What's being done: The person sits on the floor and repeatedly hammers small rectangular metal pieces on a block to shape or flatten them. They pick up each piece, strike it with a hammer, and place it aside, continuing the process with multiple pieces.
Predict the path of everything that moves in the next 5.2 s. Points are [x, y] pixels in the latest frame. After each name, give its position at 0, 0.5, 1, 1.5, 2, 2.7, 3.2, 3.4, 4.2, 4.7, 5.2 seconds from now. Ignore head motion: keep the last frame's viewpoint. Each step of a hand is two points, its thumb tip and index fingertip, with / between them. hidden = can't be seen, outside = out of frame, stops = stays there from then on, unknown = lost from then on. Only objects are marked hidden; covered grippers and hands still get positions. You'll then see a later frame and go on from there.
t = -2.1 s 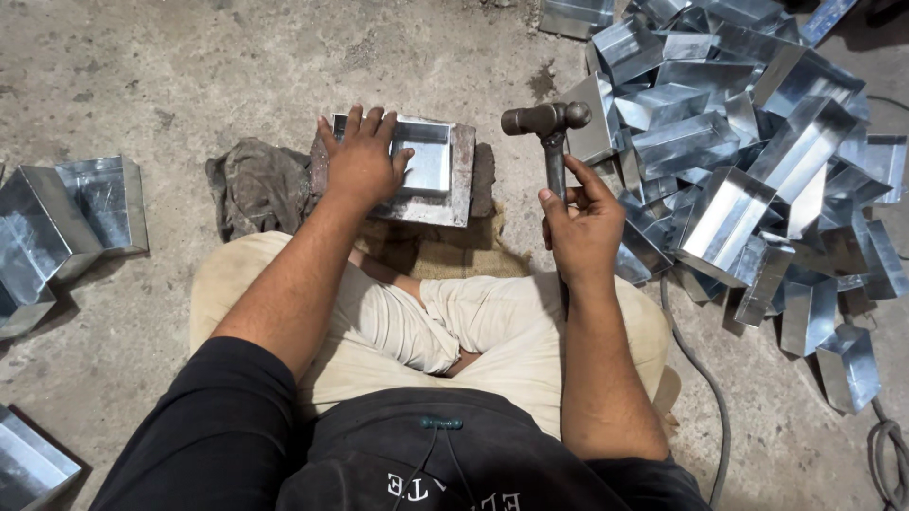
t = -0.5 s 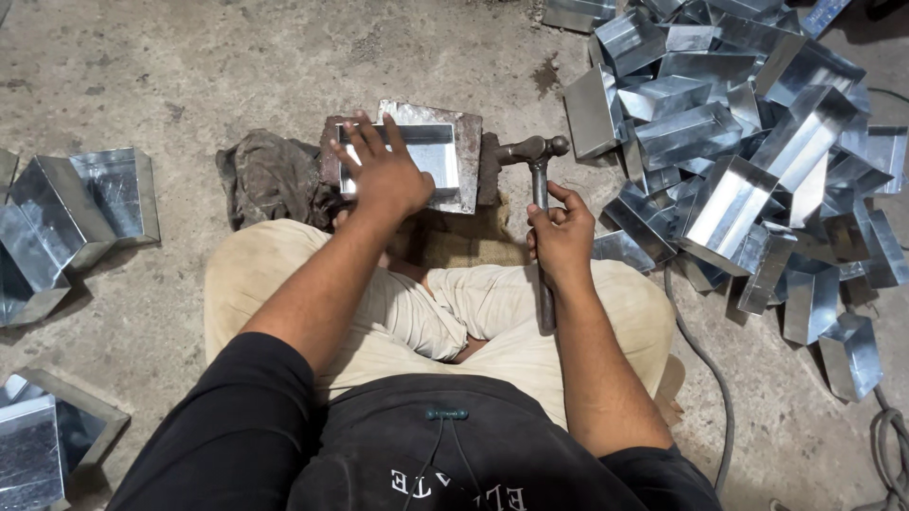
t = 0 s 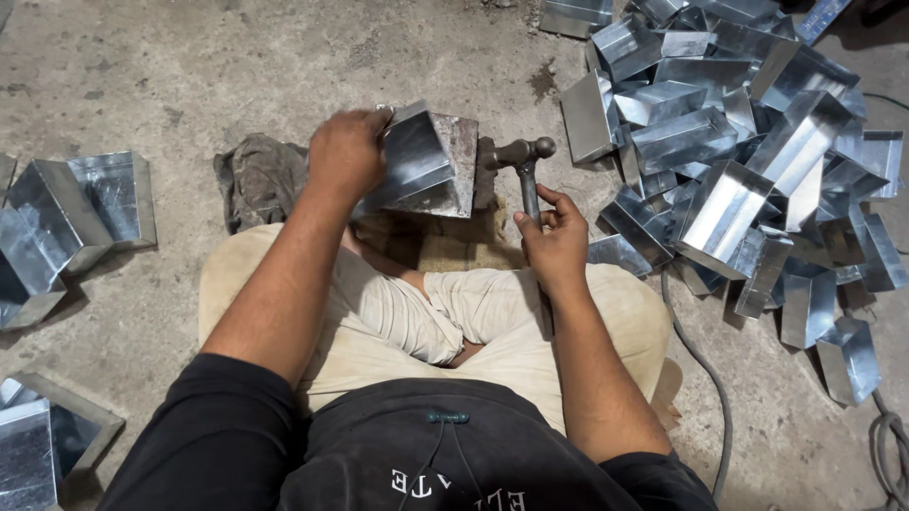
ball-peen hammer: [530, 199] [693, 108] [447, 132] [719, 125] [524, 162] [546, 170] [508, 184] [638, 158] [541, 159] [487, 193] [497, 198]
rectangular sheet-metal tray: [402, 159] [442, 158] [444, 163] [399, 158] [394, 158] [391, 155] [395, 163] [395, 182] [393, 158] stops
left hand: [374, 144]/[385, 125] [409, 159]/[407, 123] [417, 161]/[419, 128] [408, 150]/[419, 146] [401, 152]/[417, 143] [415, 158]/[390, 108] [411, 205]/[388, 119] [397, 210]/[380, 132] [393, 206]/[381, 120] [390, 204]/[391, 120] [389, 197]/[376, 112]
right hand: [519, 216]/[535, 187] [654, 166]/[697, 135] [463, 168]/[462, 118] [641, 172]/[678, 146] [513, 194]/[525, 160] [533, 206]/[551, 183] [509, 210]/[524, 169] [614, 201]/[660, 169] [532, 192]/[550, 158] [488, 211]/[494, 183] [491, 211]/[497, 193]

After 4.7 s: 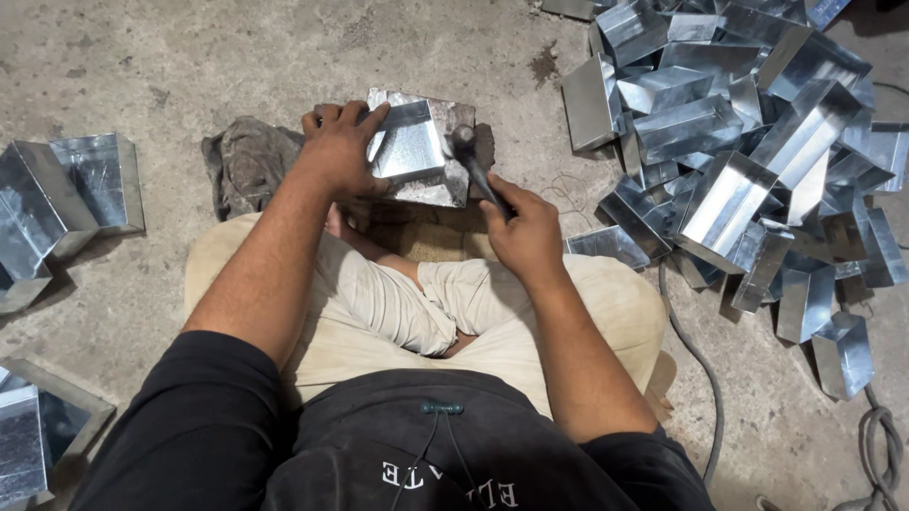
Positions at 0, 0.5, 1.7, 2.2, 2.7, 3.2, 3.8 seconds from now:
ball-peen hammer: [483, 182] [493, 187] [468, 211] [468, 211] [468, 211] [468, 211] [472, 185]
rectangular sheet-metal tray: [386, 145] [385, 139] [906, 100] hidden hidden hidden [838, 133]
rectangular sheet-metal tray: [20, 443] [20, 443] [20, 443] [20, 443] outside [166, 153] [377, 108]
left hand: [384, 191]/[385, 104] [382, 183]/[370, 95] [363, 120]/[362, 97] [182, 191]/[159, 178] [90, 380]/[64, 383] [215, 170]/[213, 164] [381, 145]/[388, 138]
right hand: [484, 201]/[491, 172] [487, 200]/[494, 181] [722, 151]/[805, 105] [406, 233]/[406, 192] [292, 312]/[259, 287] [499, 196]/[522, 158] [463, 204]/[484, 172]

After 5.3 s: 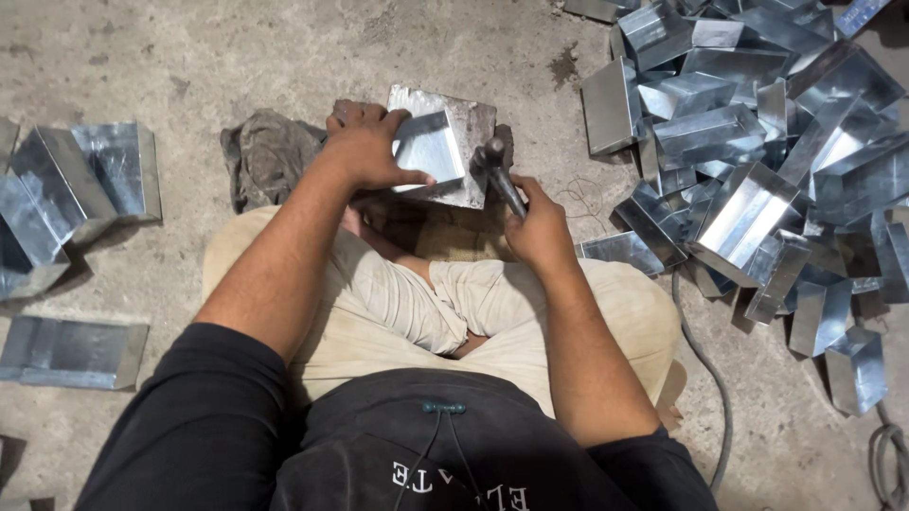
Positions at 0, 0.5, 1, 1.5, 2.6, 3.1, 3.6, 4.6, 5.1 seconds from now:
ball-peen hammer: [506, 189] [545, 174] [423, 94] [769, 97] [558, 173] [518, 199] [829, 172] [879, 281] [558, 176]
rectangular sheet-metal tray: [409, 156] [428, 136] [440, 147] [395, 137] [394, 161] [393, 156] [430, 124] [392, 179] [398, 163]
left hand: [419, 181]/[400, 109] [393, 132]/[389, 92] [418, 146]/[415, 103] [412, 133]/[427, 127] [410, 139]/[399, 92] [428, 157]/[396, 103] [435, 186]/[397, 77] [405, 165]/[371, 127] [406, 194]/[385, 103]
right hand: [513, 213]/[512, 175] [544, 195]/[560, 155] [486, 141]/[486, 91] [678, 148]/[755, 113] [538, 186]/[558, 156] [503, 210]/[509, 171] [723, 203]/[767, 191] [789, 282]/[838, 259] [535, 192]/[554, 164]

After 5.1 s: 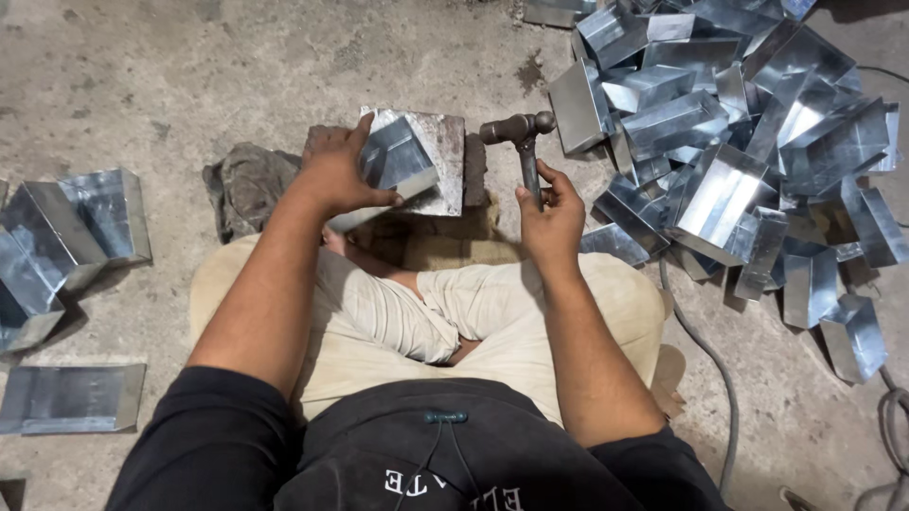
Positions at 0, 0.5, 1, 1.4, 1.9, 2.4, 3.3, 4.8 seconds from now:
ball-peen hammer: [530, 170] [486, 179] [497, 180] [506, 174] [739, 124] [478, 28] [548, 165] [505, 181]
rectangular sheet-metal tray: [378, 173] [378, 156] [380, 161] [376, 178] [424, 154] [422, 152] [401, 175] [383, 155]
left hand: [392, 203]/[364, 116] [389, 202]/[375, 117] [393, 183]/[383, 122] [344, 156]/[351, 137] [391, 156]/[386, 120] [392, 154]/[387, 122] [385, 153]/[400, 120] [403, 158]/[376, 115]
right hand: [518, 188]/[534, 160] [485, 197]/[493, 170] [493, 198]/[503, 172] [502, 194]/[515, 165] [678, 136]/[757, 86] [470, 88]/[475, 51] [538, 187]/[556, 160] [500, 199]/[512, 177]

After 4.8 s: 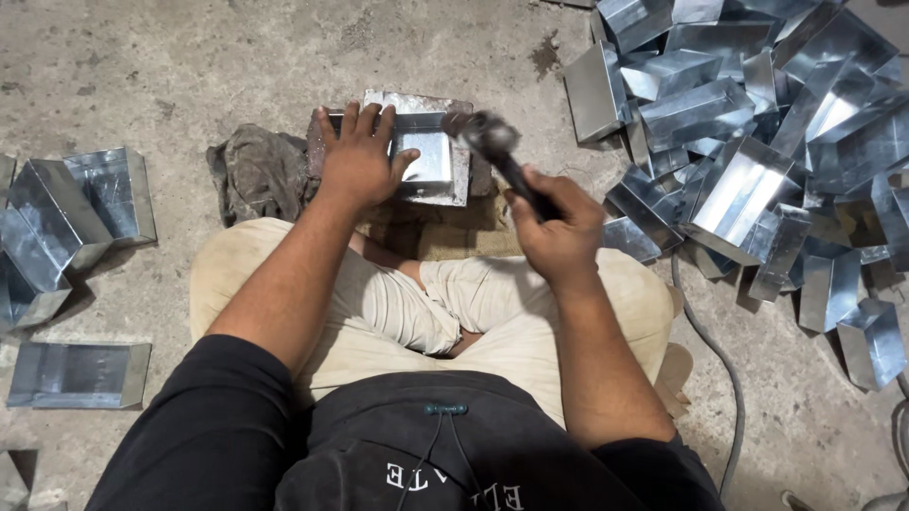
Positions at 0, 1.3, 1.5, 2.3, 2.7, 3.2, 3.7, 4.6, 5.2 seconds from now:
ball-peen hammer: [517, 176] [507, 183] [501, 201] stops
left hand: [414, 151]/[387, 107] [387, 195]/[375, 112] [382, 194]/[358, 107] [380, 194]/[354, 107] [381, 194]/[353, 108] [381, 195]/[355, 108] [386, 196]/[360, 109] stops
right hand: [511, 194]/[524, 172] [504, 194]/[516, 170] [494, 207]/[499, 182] [491, 208]/[497, 182] stops

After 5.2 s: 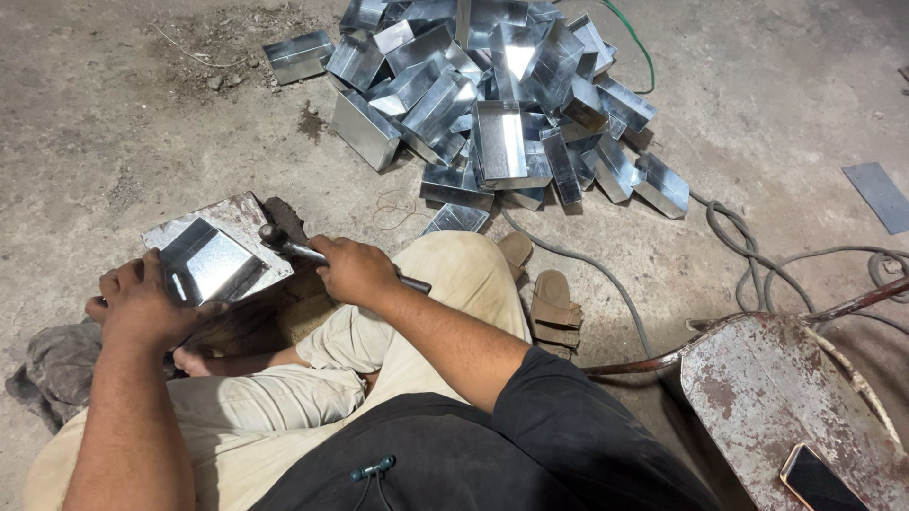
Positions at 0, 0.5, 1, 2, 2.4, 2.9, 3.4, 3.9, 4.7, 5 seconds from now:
ball-peen hammer: [317, 257] [318, 256] [318, 257] [319, 256] [320, 259] [330, 242] [314, 210] [308, 228] [305, 245] [307, 255]
rectangular sheet-metal tray: [193, 267] [194, 266] [197, 267] [200, 270] [199, 271] [194, 304] [202, 312] [198, 275] [197, 273] [177, 284]
left hand: [224, 312]/[154, 254] [226, 313]/[155, 255] [226, 313]/[153, 255] [228, 315]/[154, 256] [227, 314]/[154, 256] [192, 294]/[197, 307] [194, 302]/[162, 295] [230, 314]/[158, 250] [233, 309]/[161, 251] [206, 264]/[142, 253]
right hand: [320, 274]/[313, 244] [320, 274]/[315, 244] [320, 274]/[313, 244] [322, 275]/[316, 245] [321, 275]/[316, 245] [334, 255]/[321, 227] [313, 241]/[310, 216] [319, 247]/[313, 218] [313, 262]/[305, 236] [306, 267]/[297, 242]

